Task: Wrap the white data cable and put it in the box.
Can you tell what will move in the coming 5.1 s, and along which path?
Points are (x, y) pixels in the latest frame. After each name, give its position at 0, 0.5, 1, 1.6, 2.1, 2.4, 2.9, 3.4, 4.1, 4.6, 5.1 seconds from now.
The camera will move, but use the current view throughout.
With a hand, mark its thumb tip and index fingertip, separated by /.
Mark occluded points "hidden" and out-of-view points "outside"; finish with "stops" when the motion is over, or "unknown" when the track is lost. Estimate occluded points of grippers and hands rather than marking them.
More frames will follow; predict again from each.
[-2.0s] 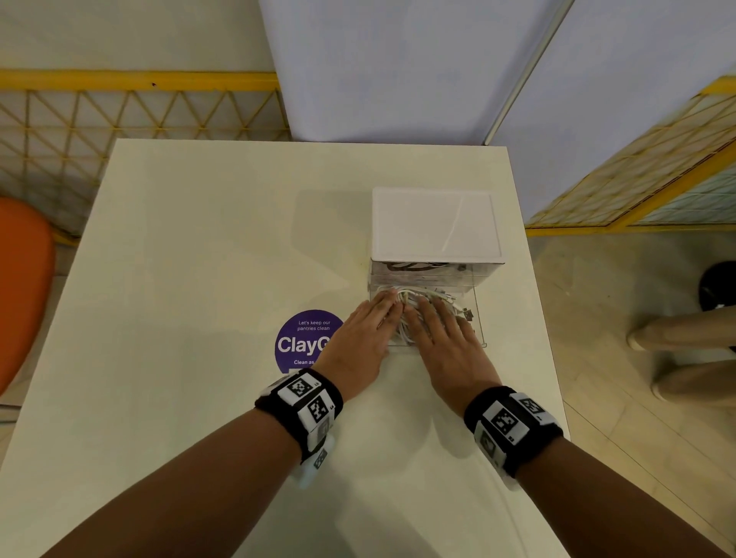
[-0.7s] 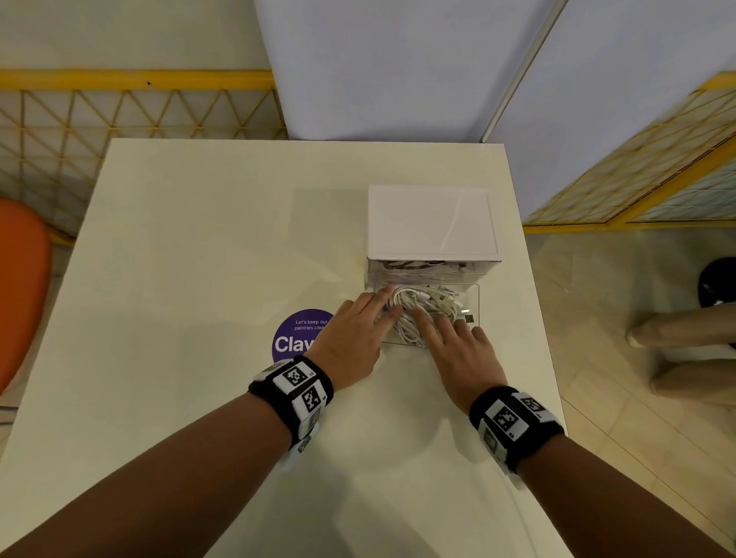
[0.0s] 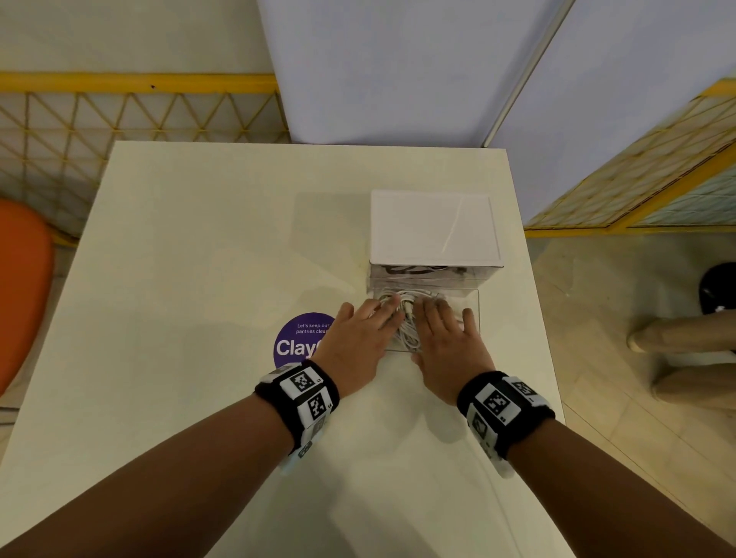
coiled white data cables: (412, 318) (408, 316) (409, 314) (417, 308) (416, 307) (415, 311) (417, 303) stops
clear plastic drawer: (423, 323) (420, 323) (420, 317) (425, 316) (425, 314) (425, 316) (423, 309) stops
left hand: (382, 350)/(397, 306) (385, 351)/(389, 307) (388, 344)/(389, 303) (392, 349)/(386, 309) (397, 345)/(395, 338) (383, 350)/(390, 344) (395, 343)/(395, 309) (388, 335)/(390, 302) (406, 338)/(397, 305) (418, 325)/(411, 329) (401, 315)/(394, 317)
right hand: (414, 356)/(424, 303) (415, 365)/(420, 307) (440, 348)/(426, 303) (432, 346)/(420, 342) (432, 360)/(413, 352) (448, 361)/(433, 355) (447, 337)/(423, 297) (440, 335)/(441, 296) (417, 329)/(448, 292) (424, 331)/(447, 294) (438, 326)/(442, 297)

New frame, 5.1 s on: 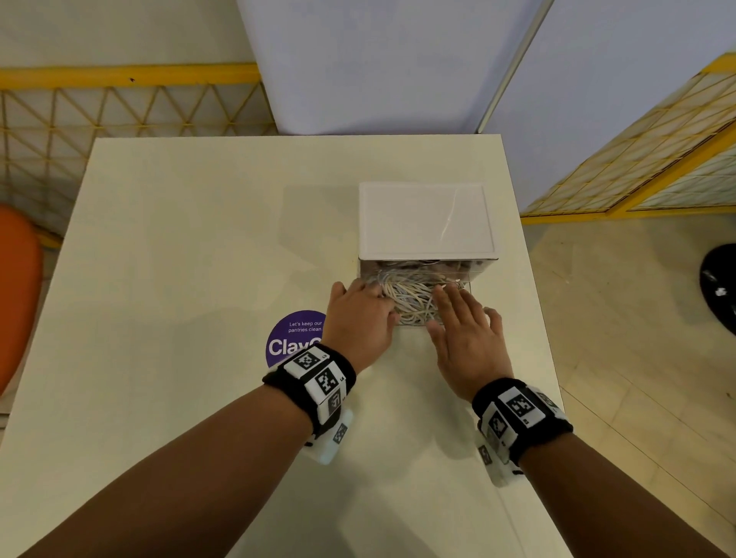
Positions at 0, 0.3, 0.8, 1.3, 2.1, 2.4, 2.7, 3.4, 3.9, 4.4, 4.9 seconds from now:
left hand: (395, 311)/(388, 313) (377, 302)/(375, 310) (401, 324)/(398, 328) (391, 325)/(402, 318) (390, 327)/(403, 307) (392, 330)/(400, 304) (388, 325)/(401, 314) (379, 245)/(371, 207) (374, 248)/(377, 212) stops
right hand: (432, 322)/(436, 291) (442, 315)/(437, 315) (441, 335)/(431, 330) (445, 341)/(431, 323) (448, 328)/(432, 310) (431, 323)/(431, 311) (440, 322)/(433, 319) (444, 327)/(429, 322) (453, 336)/(431, 316) (446, 314)/(435, 291) (448, 321)/(445, 287)

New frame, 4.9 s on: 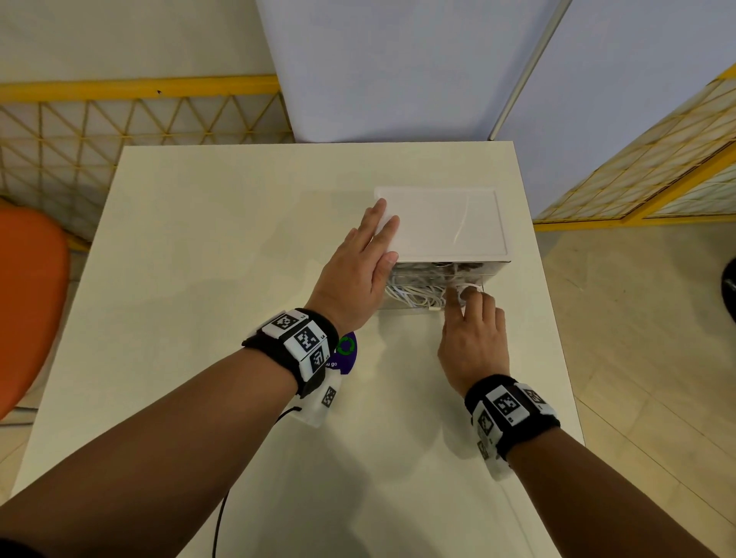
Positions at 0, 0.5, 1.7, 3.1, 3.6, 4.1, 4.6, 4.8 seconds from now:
right hand: (460, 324)/(457, 290) (447, 332)/(437, 321) (454, 316)/(457, 292) (451, 302)/(440, 300) (439, 317)/(437, 289) (436, 317)/(436, 297) (419, 313)/(425, 290) (429, 326)/(432, 299)

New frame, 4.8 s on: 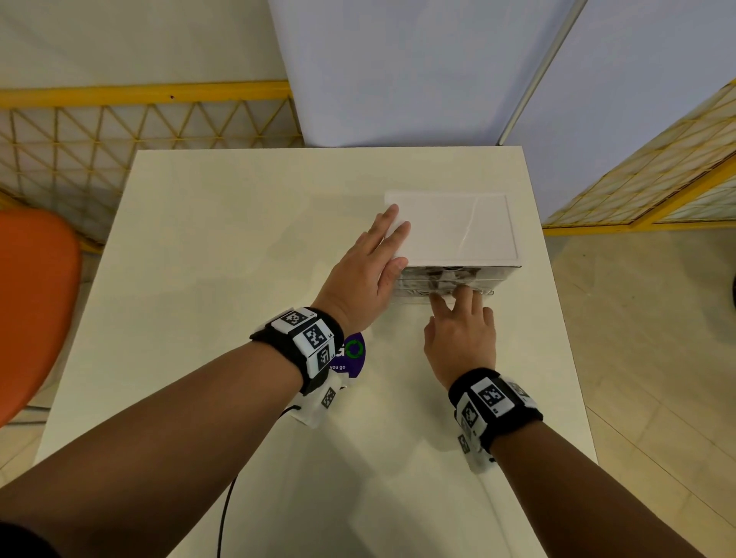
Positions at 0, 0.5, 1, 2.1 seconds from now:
right hand: (438, 330)/(442, 303) (439, 340)/(442, 304) (425, 351)/(426, 321) (409, 335)/(417, 298)

